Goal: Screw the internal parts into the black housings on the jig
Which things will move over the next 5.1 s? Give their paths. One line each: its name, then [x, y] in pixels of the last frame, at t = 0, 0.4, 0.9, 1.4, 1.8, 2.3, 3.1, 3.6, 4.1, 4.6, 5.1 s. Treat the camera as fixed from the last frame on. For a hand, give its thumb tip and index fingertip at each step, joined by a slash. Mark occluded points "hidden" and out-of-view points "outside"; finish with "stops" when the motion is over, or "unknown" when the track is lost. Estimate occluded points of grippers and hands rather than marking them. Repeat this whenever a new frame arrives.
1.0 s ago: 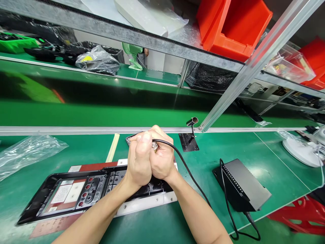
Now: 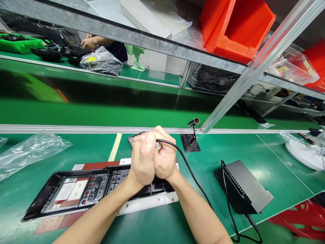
yellow corded electric screwdriver: [157, 148] [157, 148] [157, 148] [158, 148] [159, 147] [158, 148] [158, 148] [160, 148] [163, 149] [154, 157] [152, 158]
left hand: [153, 134]/[164, 149] [153, 133]/[162, 150] [153, 134]/[163, 153] [153, 133]/[166, 148] [154, 133]/[159, 154] [155, 133]/[169, 148] [156, 134]/[169, 149] [157, 134]/[171, 148] [159, 139]/[160, 159] [123, 159]/[116, 173] [126, 175]/[125, 180]
right hand: [142, 139]/[136, 145] [142, 139]/[134, 144] [142, 140]/[133, 143] [145, 141]/[136, 145] [144, 139]/[137, 145] [143, 140]/[135, 145] [142, 139]/[134, 148] [144, 141]/[137, 145] [150, 142]/[140, 127] [158, 136]/[153, 152] [159, 132]/[159, 152]

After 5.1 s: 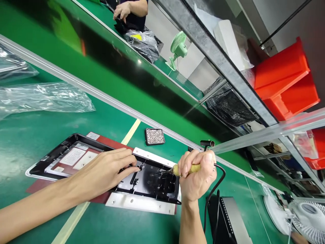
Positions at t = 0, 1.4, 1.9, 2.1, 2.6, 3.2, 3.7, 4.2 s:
right hand: [208, 150]/[196, 166] [206, 154]/[194, 170] [206, 155]/[194, 172] [207, 155]/[194, 172] [206, 156]/[194, 173] stops

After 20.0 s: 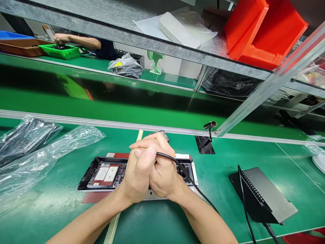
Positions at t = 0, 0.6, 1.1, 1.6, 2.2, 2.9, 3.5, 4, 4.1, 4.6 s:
left hand: [152, 147]/[160, 164] [153, 146]/[158, 167] [162, 148]/[156, 165] [157, 148]/[142, 168] [159, 147]/[154, 164] [163, 149]/[144, 166] unknown
right hand: [136, 151]/[129, 153] [137, 151]/[128, 150] [140, 152]/[131, 149] [143, 153]/[137, 146] [145, 152]/[139, 146] [143, 150]/[140, 137] [143, 152]/[138, 148] [140, 149]/[129, 151] [138, 150]/[127, 151] [136, 151]/[126, 150]

